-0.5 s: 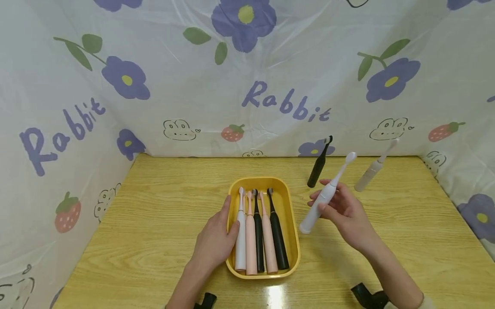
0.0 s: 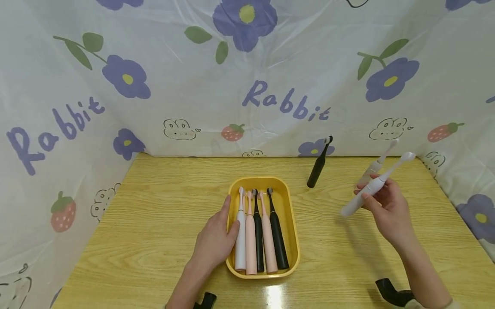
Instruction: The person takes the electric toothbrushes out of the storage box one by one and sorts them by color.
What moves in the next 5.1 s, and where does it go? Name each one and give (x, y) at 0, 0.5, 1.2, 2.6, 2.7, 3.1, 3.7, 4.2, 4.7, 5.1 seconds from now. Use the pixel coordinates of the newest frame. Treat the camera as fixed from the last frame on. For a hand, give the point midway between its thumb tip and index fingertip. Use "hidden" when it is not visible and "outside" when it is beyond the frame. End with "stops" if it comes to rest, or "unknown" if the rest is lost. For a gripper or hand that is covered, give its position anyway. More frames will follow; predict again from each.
white electric toothbrush: (375, 186) (389, 188) (390, 176) (384, 173) stops
right hand: (355, 184) (371, 185) (375, 173) (373, 171) (377, 170) (388, 164) (301, 186) (257, 217) (256, 212) (252, 216)

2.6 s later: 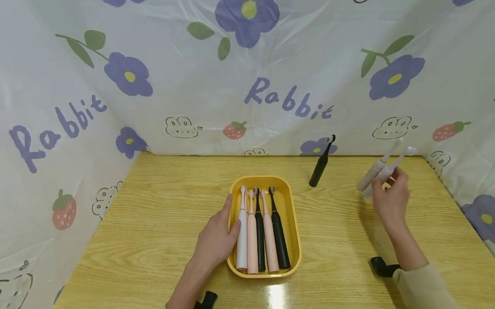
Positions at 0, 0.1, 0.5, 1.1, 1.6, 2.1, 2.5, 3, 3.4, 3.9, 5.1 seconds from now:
right hand: (376, 170) (380, 170) (391, 163) (302, 185) (258, 215) (257, 210) (253, 214) (252, 214) (258, 212) (258, 197) (255, 210)

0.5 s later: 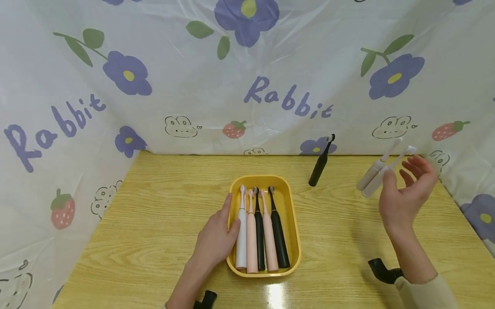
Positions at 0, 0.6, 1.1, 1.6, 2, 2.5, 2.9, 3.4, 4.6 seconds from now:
right hand: (390, 162) (302, 184) (257, 214) (256, 209) (252, 214) (252, 213) (257, 211) (257, 196) (255, 210)

